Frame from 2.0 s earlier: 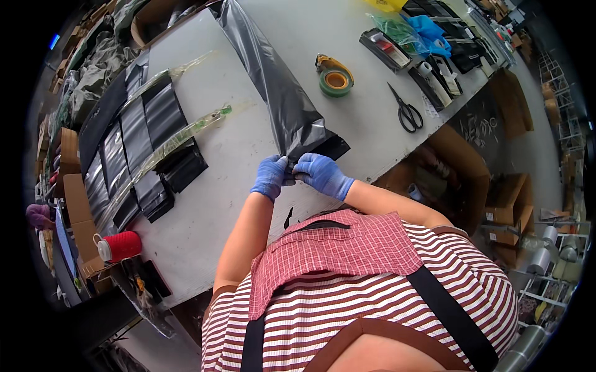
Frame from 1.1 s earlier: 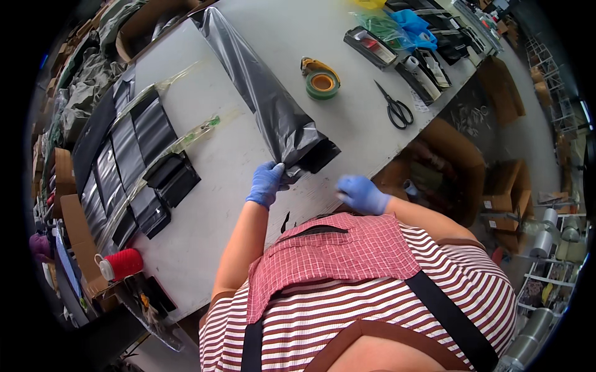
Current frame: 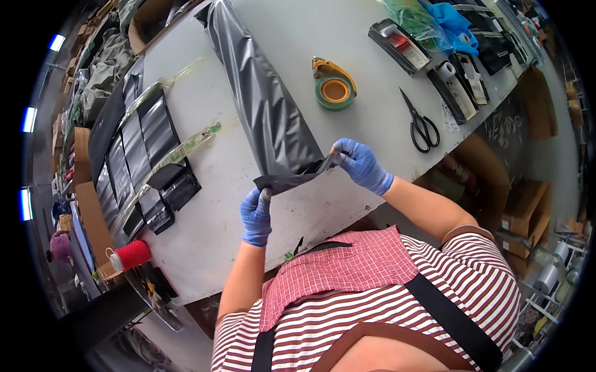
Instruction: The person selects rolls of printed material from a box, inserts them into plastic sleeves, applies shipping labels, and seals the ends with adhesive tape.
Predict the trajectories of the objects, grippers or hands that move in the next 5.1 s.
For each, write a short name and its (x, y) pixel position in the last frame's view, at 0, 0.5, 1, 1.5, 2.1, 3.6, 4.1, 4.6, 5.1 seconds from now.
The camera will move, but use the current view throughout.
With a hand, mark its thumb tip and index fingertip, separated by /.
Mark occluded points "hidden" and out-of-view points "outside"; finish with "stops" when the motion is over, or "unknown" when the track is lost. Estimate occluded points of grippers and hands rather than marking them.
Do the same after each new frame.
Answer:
white shipping label: hidden hidden (458, 91) (440, 91) (440, 91) (334, 153) (363, 154) (335, 149) (267, 93)
label backing paper: hidden hidden hidden hidden hidden hidden hidden (364, 151) (422, 200)
left hand: (269, 188)/(273, 184) (269, 173)/(253, 160) (306, 171)/(283, 137) unknown
right hand: (332, 155)/(332, 155) (327, 163)/(330, 160) (463, 106)/(462, 104) (448, 103)/(447, 102) (444, 102)/(445, 100) (382, 178)/(373, 182) (379, 171)/(371, 175) (392, 165)/(393, 164) (427, 213)/(431, 211)

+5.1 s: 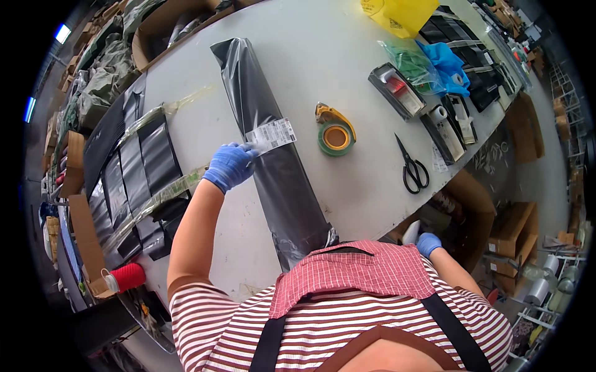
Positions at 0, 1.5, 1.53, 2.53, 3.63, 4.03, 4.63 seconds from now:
long black plastic-sleeved roll: (273, 149) (273, 149) (273, 149) (243, 192) (209, 197) (207, 197) (227, 172)
white shipping label: (271, 137) (254, 193) (254, 193) hidden (202, 190) (199, 186) (213, 163)
orange tape dispenser with green tape: (335, 131) (352, 236) (349, 239) (283, 266) (277, 266) (295, 248) (323, 178)
left hand: (250, 162)/(253, 153) (332, 240)/(339, 246) (329, 242)/(336, 250) (246, 291)/(241, 271) (258, 271)/(225, 266) (263, 271)/(224, 262) (287, 233)/(265, 213)
right hand: (416, 245)/(419, 242) (364, 239)/(354, 212) (363, 245)/(352, 216) (302, 274)/(283, 251) (299, 272)/(269, 257) (286, 259)/(288, 251) (293, 223)/(287, 218)

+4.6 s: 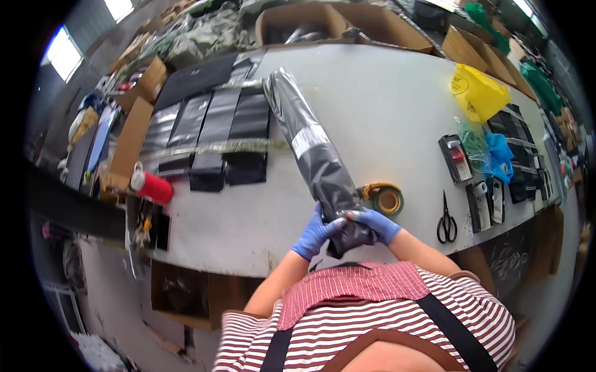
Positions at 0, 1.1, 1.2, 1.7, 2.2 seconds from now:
long black plastic-sleeved roll: (315, 153) outside outside hidden hidden
left hand: (341, 219)/(325, 201) (294, 130)/(306, 121) (322, 182)/(330, 177) (423, 237)/(431, 228) (439, 248)/(449, 236)
right hand: (351, 212)/(342, 211) (332, 151)/(322, 136) (345, 218)/(344, 206) (394, 300)/(386, 302) (405, 298)/(401, 300)

